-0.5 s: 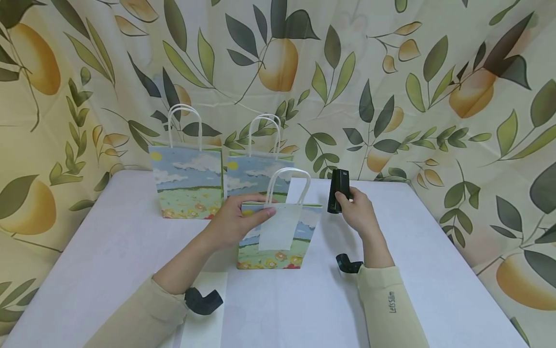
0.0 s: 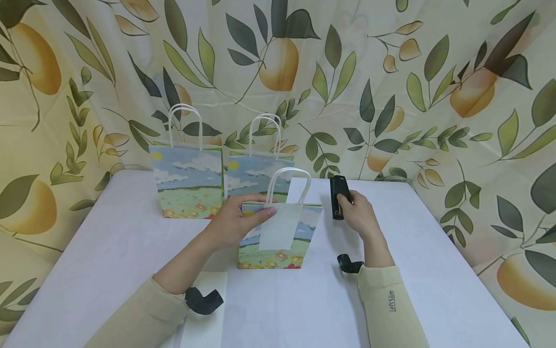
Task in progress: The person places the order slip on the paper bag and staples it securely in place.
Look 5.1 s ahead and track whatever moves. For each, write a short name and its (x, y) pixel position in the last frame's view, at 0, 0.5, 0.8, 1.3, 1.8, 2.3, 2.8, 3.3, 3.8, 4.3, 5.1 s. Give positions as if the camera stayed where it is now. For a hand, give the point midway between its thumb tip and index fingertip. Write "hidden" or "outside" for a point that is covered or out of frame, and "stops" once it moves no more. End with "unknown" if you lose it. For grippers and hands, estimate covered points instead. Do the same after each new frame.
black stapler: (340, 197) (345, 202) (350, 205) (352, 210) (351, 212) (353, 213) (357, 215) stops
left hand: (286, 209) (286, 209) (286, 209) (286, 210) (285, 216) (283, 218) (275, 223) (270, 214) (266, 226) (265, 234) (252, 241)
right hand: (352, 193) (359, 196) (364, 198) (366, 203) (365, 206) (361, 198) (343, 190) (332, 198) (320, 215) (306, 230) (304, 237)

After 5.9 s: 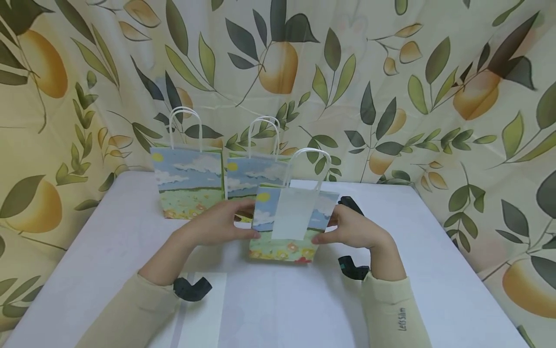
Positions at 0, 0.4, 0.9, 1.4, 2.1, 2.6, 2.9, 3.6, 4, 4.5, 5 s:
landscape-print paper bag with stapled slip: (291, 224) (301, 219) (312, 215) (321, 215) (329, 209) (328, 199) (323, 196) stops
left hand: (273, 222) (280, 214) (290, 222) (298, 228) (305, 222) (304, 212) (304, 213) (307, 212) (309, 210) (309, 211) (308, 217)
right hand: (319, 230) (331, 223) (340, 215) (349, 213) (355, 208) (353, 199) (350, 194) (347, 194) (347, 193) (352, 190) (366, 187)

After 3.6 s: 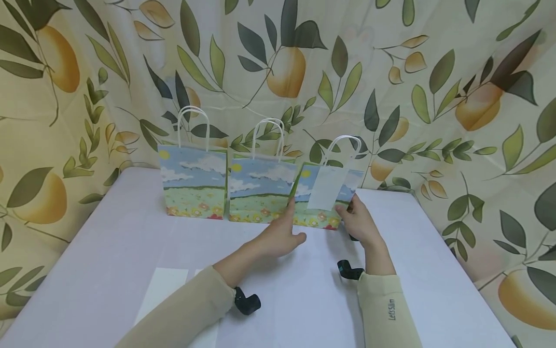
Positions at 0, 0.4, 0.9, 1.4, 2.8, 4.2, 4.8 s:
left hand: (309, 214) (311, 212) (311, 213) (310, 219) (257, 214) (245, 194) (245, 190)
right hand: (348, 198) (349, 197) (353, 195) (368, 192) (332, 199) (298, 200) (304, 198)

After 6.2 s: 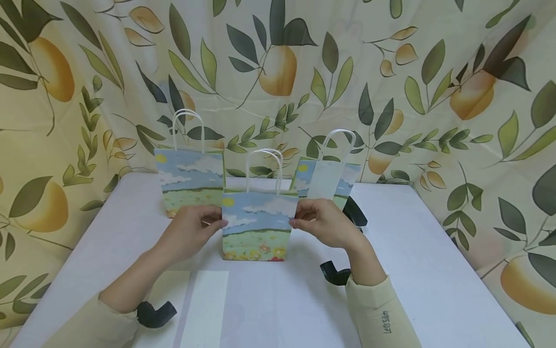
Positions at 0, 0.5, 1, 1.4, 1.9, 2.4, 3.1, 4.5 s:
left hand: (237, 223) (237, 221) (249, 196) (256, 203) (258, 202) (257, 203) (246, 210) (246, 207)
right hand: (301, 225) (303, 223) (296, 199) (288, 202) (286, 205) (285, 204) (285, 206) (284, 209)

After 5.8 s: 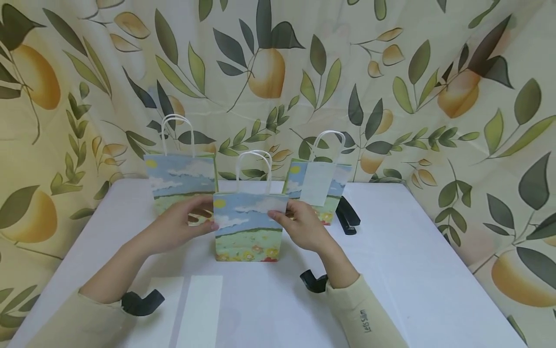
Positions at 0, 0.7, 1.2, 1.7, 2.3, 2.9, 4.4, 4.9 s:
left hand: (229, 214) (215, 273) (210, 289) (209, 290) (210, 291) (209, 291) (206, 293) (210, 291)

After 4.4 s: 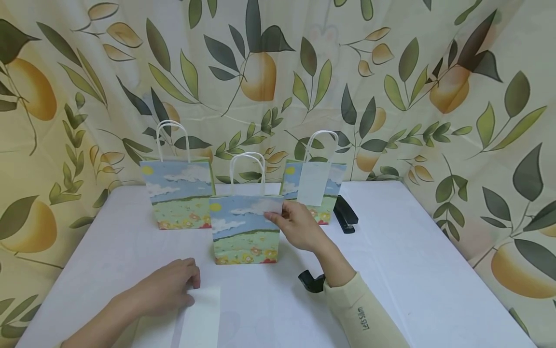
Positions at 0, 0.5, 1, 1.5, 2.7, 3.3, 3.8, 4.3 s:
white order slip: (201, 320) (202, 318) (211, 292) (217, 244) (246, 220) stops
left hand: (205, 296) (209, 293) (217, 266) (217, 230) (245, 198) stops
right hand: (276, 215) (277, 216) (276, 216) (276, 215) (275, 214) (267, 207) stops

